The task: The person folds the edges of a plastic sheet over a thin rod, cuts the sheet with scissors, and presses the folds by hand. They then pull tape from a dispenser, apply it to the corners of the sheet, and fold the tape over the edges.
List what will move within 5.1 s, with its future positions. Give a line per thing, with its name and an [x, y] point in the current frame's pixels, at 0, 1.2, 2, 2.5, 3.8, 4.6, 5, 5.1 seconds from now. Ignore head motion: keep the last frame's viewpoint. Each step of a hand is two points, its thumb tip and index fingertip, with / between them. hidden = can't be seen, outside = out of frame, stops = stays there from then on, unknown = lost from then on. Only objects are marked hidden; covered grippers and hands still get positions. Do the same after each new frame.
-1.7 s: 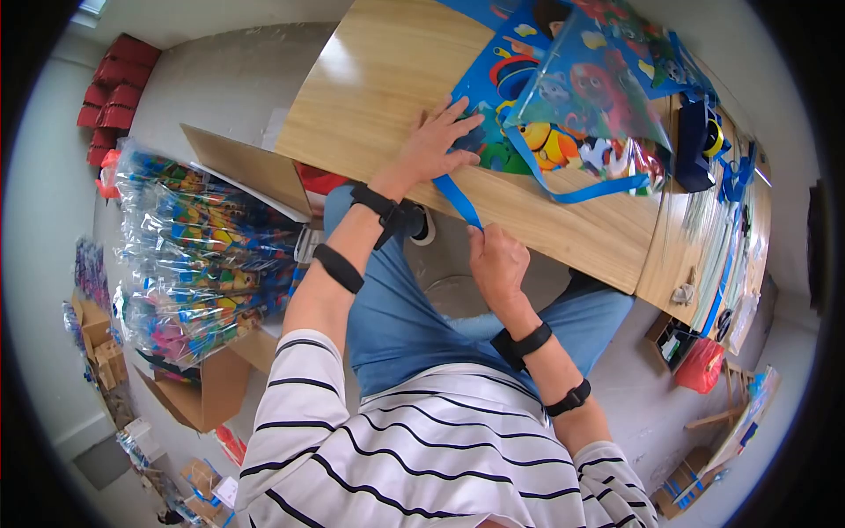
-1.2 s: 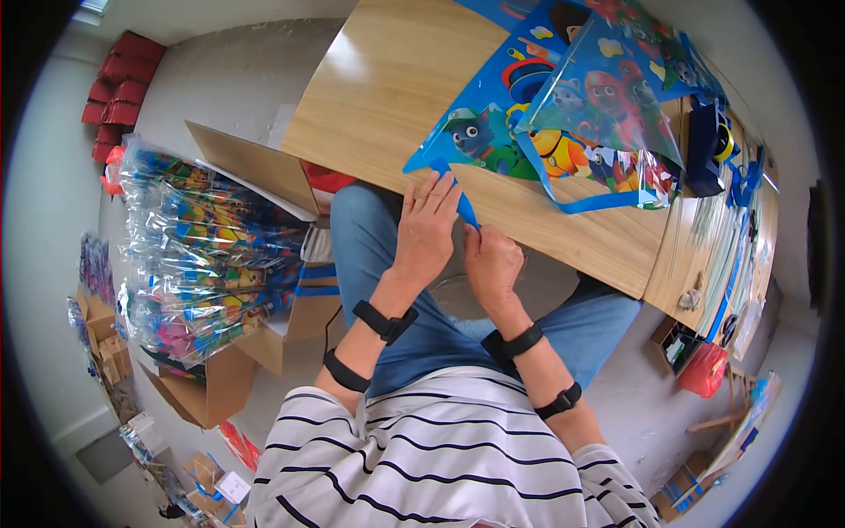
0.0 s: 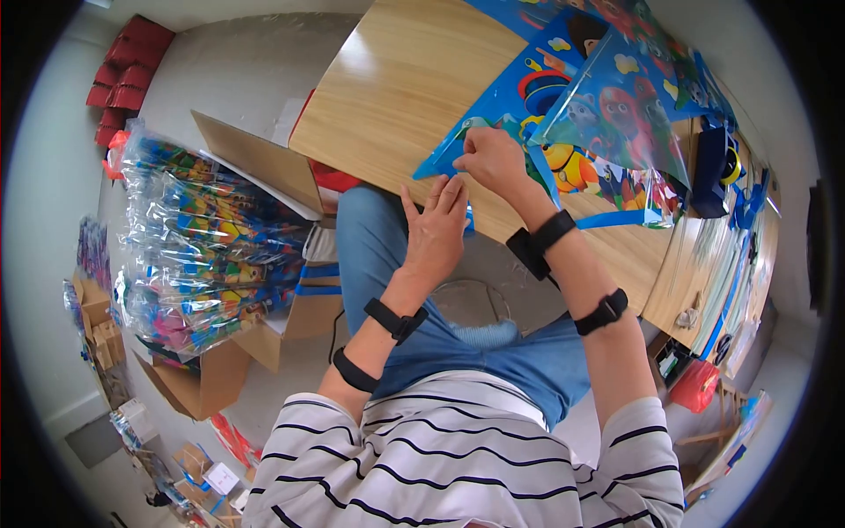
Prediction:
right hand: [459, 163]/[473, 156] [454, 168]/[464, 158] [457, 164]/[464, 156] [458, 164]/[464, 157] [451, 166]/[464, 157] [451, 160]/[465, 153] [597, 169]/[602, 162] [559, 181]/[569, 158]

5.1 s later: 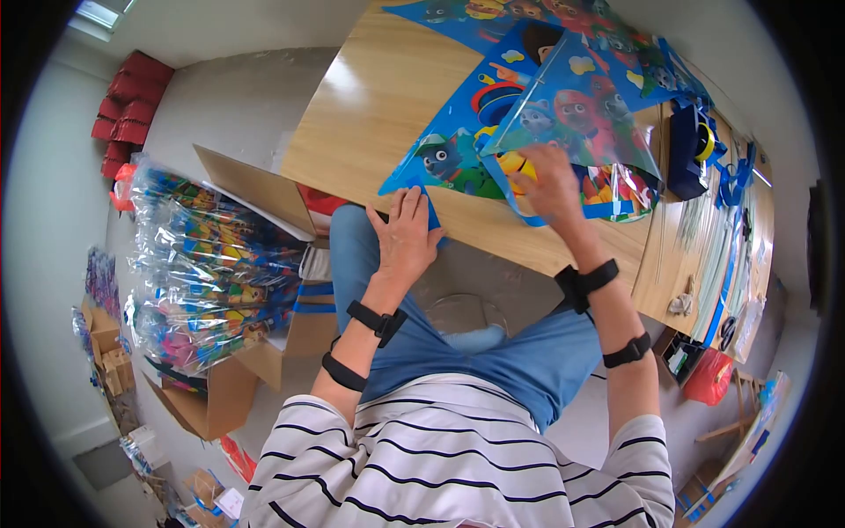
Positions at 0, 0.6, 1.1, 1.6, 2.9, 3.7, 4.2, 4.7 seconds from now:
blue ribbon strip: [433, 215] [425, 216] [426, 221] [426, 219] [425, 220] [421, 208] [418, 205] [415, 203]
piece of clear tape: hidden hidden hidden hidden [696, 193] [423, 160] [403, 177] [406, 181]
right hand: [516, 179]/[522, 156] [497, 199]/[497, 163] [689, 178]/[691, 183] [708, 175]/[707, 179] [691, 198]/[688, 202] [432, 166]/[435, 169] [412, 177]/[412, 175] [415, 175]/[416, 173]

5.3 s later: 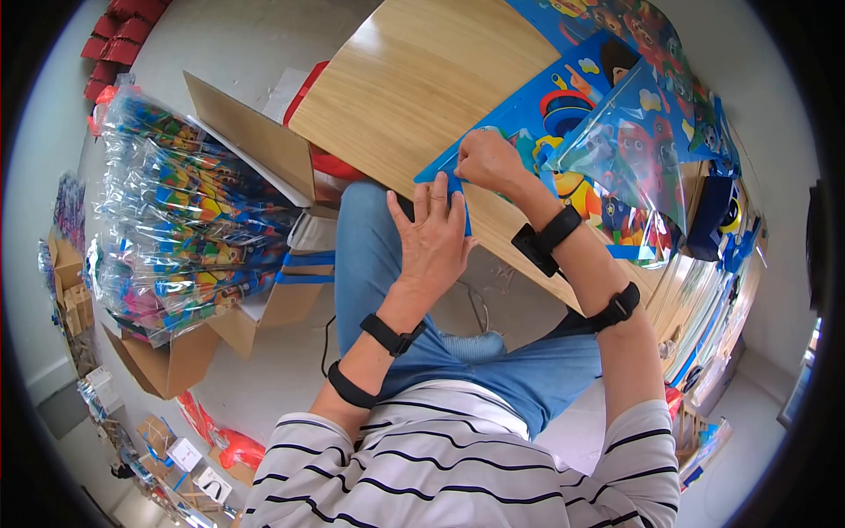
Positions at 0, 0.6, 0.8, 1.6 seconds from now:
right hand: [464, 167]/[468, 166] [454, 151]/[467, 171] [467, 147]/[479, 169] [458, 162]/[475, 156]

